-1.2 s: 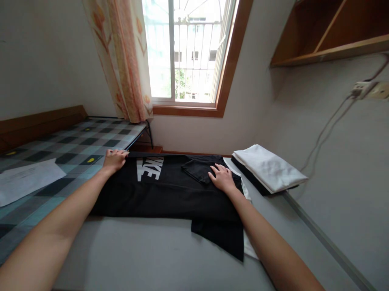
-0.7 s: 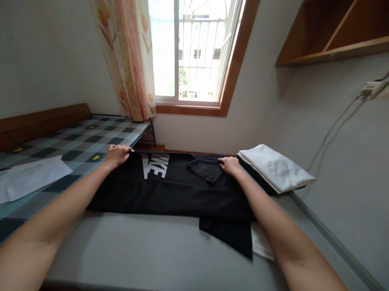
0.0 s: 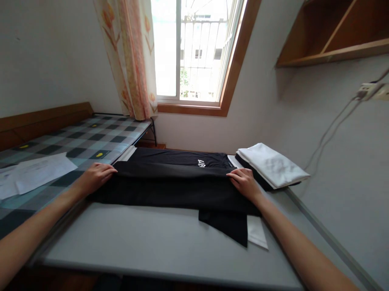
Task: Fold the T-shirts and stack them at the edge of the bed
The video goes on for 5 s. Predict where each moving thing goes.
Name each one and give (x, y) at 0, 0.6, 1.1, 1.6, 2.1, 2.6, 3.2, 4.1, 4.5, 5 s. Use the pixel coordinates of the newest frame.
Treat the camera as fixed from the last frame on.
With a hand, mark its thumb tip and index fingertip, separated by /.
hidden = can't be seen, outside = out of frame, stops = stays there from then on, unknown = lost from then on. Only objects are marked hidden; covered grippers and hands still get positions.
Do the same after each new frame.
left hand: (113, 174)/(118, 174) (110, 180)/(114, 179) (153, 187)/(158, 182) (184, 187)/(188, 184) (182, 182)/(185, 182) (183, 186)/(184, 187) (183, 185)/(185, 186) (169, 188)/(172, 188) (114, 182)/(119, 182) (146, 179)/(148, 176)
right hand: (230, 177)/(226, 175) (236, 178)/(231, 176) (253, 167)/(248, 164) (234, 183)/(229, 175) (236, 180)/(233, 179) (237, 185)/(233, 185) (238, 184)/(234, 184) (224, 183)/(227, 188) (224, 182)/(228, 187) (210, 181)/(209, 175)

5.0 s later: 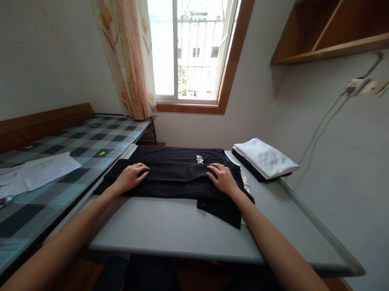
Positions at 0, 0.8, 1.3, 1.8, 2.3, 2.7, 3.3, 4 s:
left hand: (148, 173)/(150, 170) (173, 178)/(174, 169) (178, 181)/(180, 181) (177, 177)/(179, 178) (177, 180)/(179, 181) (177, 177)/(178, 176) (174, 178)/(173, 167) (151, 165)/(143, 159)
right hand: (208, 174)/(207, 168) (218, 176)/(219, 167) (232, 177)/(228, 176) (232, 178)/(229, 177) (232, 178)/(229, 178) (228, 174)/(227, 176) (208, 176)/(209, 168) (219, 171)/(222, 166)

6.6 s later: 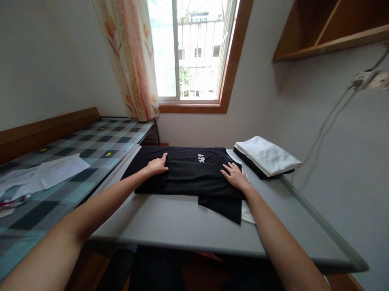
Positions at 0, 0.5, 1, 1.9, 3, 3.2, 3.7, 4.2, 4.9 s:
left hand: (168, 169)/(166, 154) (171, 169)/(172, 165) (172, 166)/(171, 162) (151, 190)/(155, 190) (193, 194)/(193, 195) (195, 195)/(193, 196) (203, 183)/(204, 173) (196, 178)/(199, 175) (197, 179)/(197, 181)

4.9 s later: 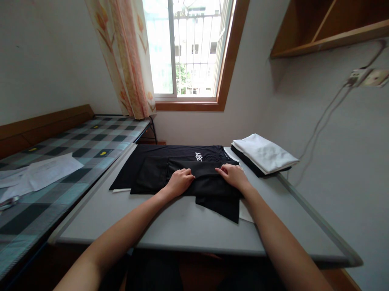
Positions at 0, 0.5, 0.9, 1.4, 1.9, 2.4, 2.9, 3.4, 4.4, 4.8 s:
left hand: (194, 178)/(194, 180) (189, 175)/(189, 165) (181, 177)/(182, 171) (158, 192)/(169, 185) (163, 189)/(165, 177) (156, 180)/(159, 177) (159, 181)/(163, 177) (162, 185)/(165, 182) (148, 172)/(143, 164) (147, 173)/(148, 168)
right hand: (216, 169)/(222, 174) (202, 174)/(203, 164) (203, 175)/(204, 166) (203, 175)/(204, 166) (203, 176)/(204, 166) (169, 185)/(168, 177) (165, 188)/(164, 175) (168, 183)/(165, 173) (169, 182)/(165, 176) (170, 182)/(165, 176)

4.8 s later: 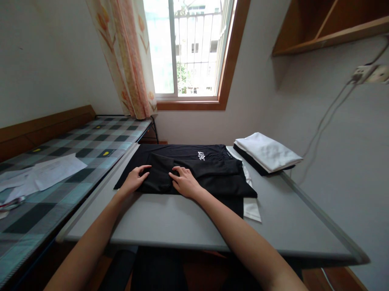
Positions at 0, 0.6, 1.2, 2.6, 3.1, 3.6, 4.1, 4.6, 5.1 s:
left hand: (150, 172)/(151, 167) (158, 183)/(163, 173) (167, 166)/(168, 160) (168, 168)/(168, 162) (163, 166)/(162, 161) stops
right hand: (173, 181)/(168, 175) (168, 187)/(164, 181) stops

